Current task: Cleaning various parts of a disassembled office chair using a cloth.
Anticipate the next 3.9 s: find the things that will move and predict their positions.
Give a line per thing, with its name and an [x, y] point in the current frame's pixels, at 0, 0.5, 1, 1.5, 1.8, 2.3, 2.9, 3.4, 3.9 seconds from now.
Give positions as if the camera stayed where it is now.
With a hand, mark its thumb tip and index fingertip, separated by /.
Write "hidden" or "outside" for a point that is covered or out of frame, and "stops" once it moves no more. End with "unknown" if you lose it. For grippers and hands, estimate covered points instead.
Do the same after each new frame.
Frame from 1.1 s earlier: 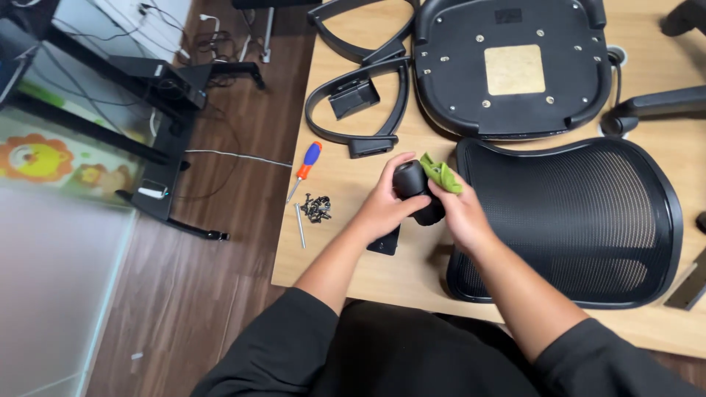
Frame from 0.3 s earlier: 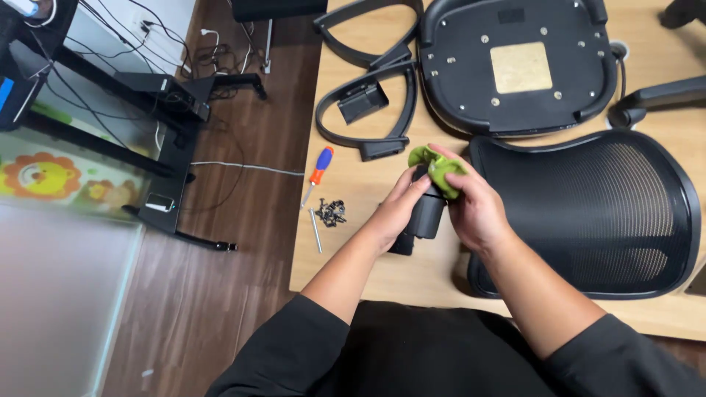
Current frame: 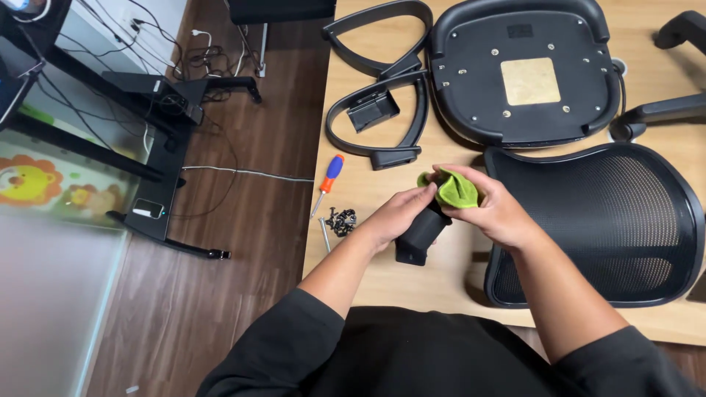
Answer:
green cleaning cloth: [453, 189] [471, 185] [476, 210] [477, 207] [483, 177] [489, 191] [458, 172] [482, 162] [448, 174]
black plastic cylindrical cover: [439, 198] [477, 180] [484, 201] [481, 198] [464, 194] [455, 194] [447, 207] [462, 214] [437, 199]
black tension knob with metal spring: [424, 227] [408, 197] [377, 179] [382, 173] stops
left hand: [432, 185]/[448, 199] [430, 215]/[419, 192] [393, 190]/[372, 173] [413, 188]/[400, 160] [474, 208]/[466, 172] [444, 186]/[455, 189] [447, 187]/[450, 197] [457, 201]/[469, 212] [460, 210]/[450, 188]
right hand: [447, 213]/[437, 169] [500, 167]/[483, 151] [509, 187]/[485, 178] [505, 181]/[484, 176] [482, 171]/[471, 176] [506, 159]/[488, 172] [449, 174]/[439, 178] [485, 140]/[464, 161] [446, 176]/[445, 159]

